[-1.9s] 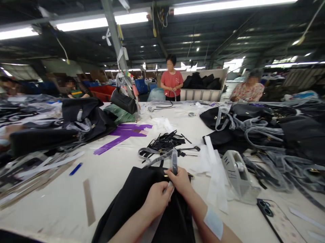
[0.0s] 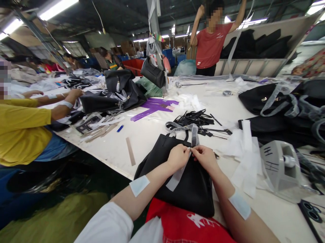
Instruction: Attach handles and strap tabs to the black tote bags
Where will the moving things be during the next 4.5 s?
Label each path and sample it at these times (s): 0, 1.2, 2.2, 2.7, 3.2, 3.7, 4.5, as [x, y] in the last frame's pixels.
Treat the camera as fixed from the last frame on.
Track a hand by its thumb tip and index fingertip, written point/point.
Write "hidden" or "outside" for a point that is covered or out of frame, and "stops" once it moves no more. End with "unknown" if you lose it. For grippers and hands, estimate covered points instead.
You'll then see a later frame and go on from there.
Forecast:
black tote bag with wrapped handles: [179, 175] [176, 160] [174, 164] [178, 162] [176, 158] [172, 171] [172, 171]
translucent white wrapping strip: [177, 174] [181, 164] [178, 170] [180, 167] [188, 152] [173, 175] [174, 176]
right hand: [191, 149]/[192, 153] [193, 150]/[192, 153] [308, 181]/[305, 184] [309, 198]/[308, 206] [300, 201]/[300, 209] [191, 152]/[192, 156] [191, 156]/[193, 160]

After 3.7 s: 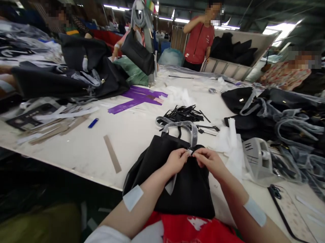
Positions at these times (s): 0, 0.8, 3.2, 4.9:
black tote bag with wrapped handles: [172, 177] [171, 176] [177, 174] [84, 71]
translucent white wrapping strip: [173, 181] [175, 182] [175, 161] hidden
left hand: [190, 152]/[191, 157] [189, 154]/[192, 161] [163, 151]/[156, 149] [198, 141]/[193, 130]
right hand: [194, 155]/[194, 158] [193, 157]/[193, 161] [212, 162]/[209, 162] [212, 161]/[211, 162]

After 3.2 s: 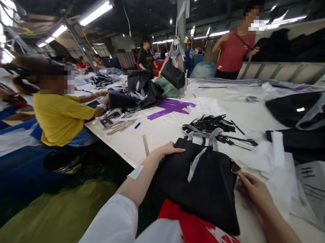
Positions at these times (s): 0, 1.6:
black tote bag with wrapped handles: [199, 182] [138, 91]
left hand: [185, 152]/[179, 150] [221, 149]/[216, 138]

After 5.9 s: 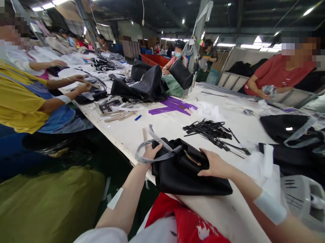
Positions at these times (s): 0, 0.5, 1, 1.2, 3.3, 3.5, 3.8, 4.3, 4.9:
black tote bag with gold buckle: [189, 169] [196, 171] [199, 185] [205, 191] [198, 179] [200, 184] [202, 186] [203, 189] [201, 190]
thin black strap tab with tag: hidden hidden [251, 150] [251, 150] hidden [239, 139] [213, 148] [194, 135] [205, 141]
right hand: [200, 173]/[200, 149] [221, 156]/[218, 156] [219, 172]/[218, 172] [226, 176]/[223, 175] unknown

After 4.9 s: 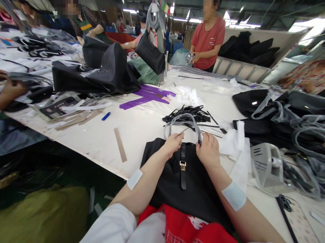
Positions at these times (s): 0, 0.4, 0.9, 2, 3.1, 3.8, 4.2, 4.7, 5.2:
black tote bag with gold buckle: [185, 182] [186, 181] [187, 184] [184, 182] [184, 180] [184, 180] [184, 178] [185, 180] [185, 169]
thin black strap tab with tag: [182, 132] [183, 133] [189, 140] [190, 137] [193, 140] [197, 138] [201, 140] [211, 145] [214, 144]
left hand: [186, 132]/[183, 138] [184, 134]/[186, 141] [192, 144]/[190, 149] [189, 138]/[191, 137] [199, 148]/[196, 149] [193, 142]/[193, 139] [196, 143]/[197, 145] [202, 151]/[202, 152] [202, 149]/[209, 148]
right hand: [198, 142]/[200, 135] [198, 140]/[198, 141] [198, 143]/[190, 142] [197, 137]/[193, 137] [195, 153]/[193, 156] [198, 154]/[198, 158] [203, 152]/[202, 154] [211, 153]/[209, 150] [210, 155]/[207, 151]

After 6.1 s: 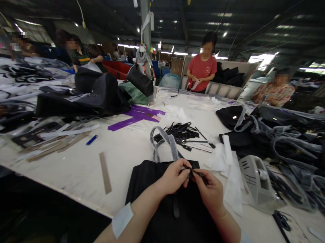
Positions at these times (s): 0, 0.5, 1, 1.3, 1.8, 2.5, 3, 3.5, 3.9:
black tote bag with gold buckle: [174, 208] [175, 216] [172, 207] [166, 192] [165, 192] [175, 214] stops
left hand: [190, 172]/[191, 171] [188, 168]/[188, 167] [185, 167]/[186, 166] [187, 170]/[188, 169] [187, 175]/[189, 174] [190, 175]/[188, 180] [176, 157]/[175, 165] [184, 163]/[182, 171] [190, 164]/[192, 172]
right hand: [195, 175]/[194, 173] [193, 175]/[192, 175] [192, 174]/[190, 175] [193, 172]/[190, 180] [189, 180]/[190, 182] [193, 175]/[195, 178] [200, 180]/[202, 182] [187, 182]/[187, 184] [187, 180]/[189, 189]

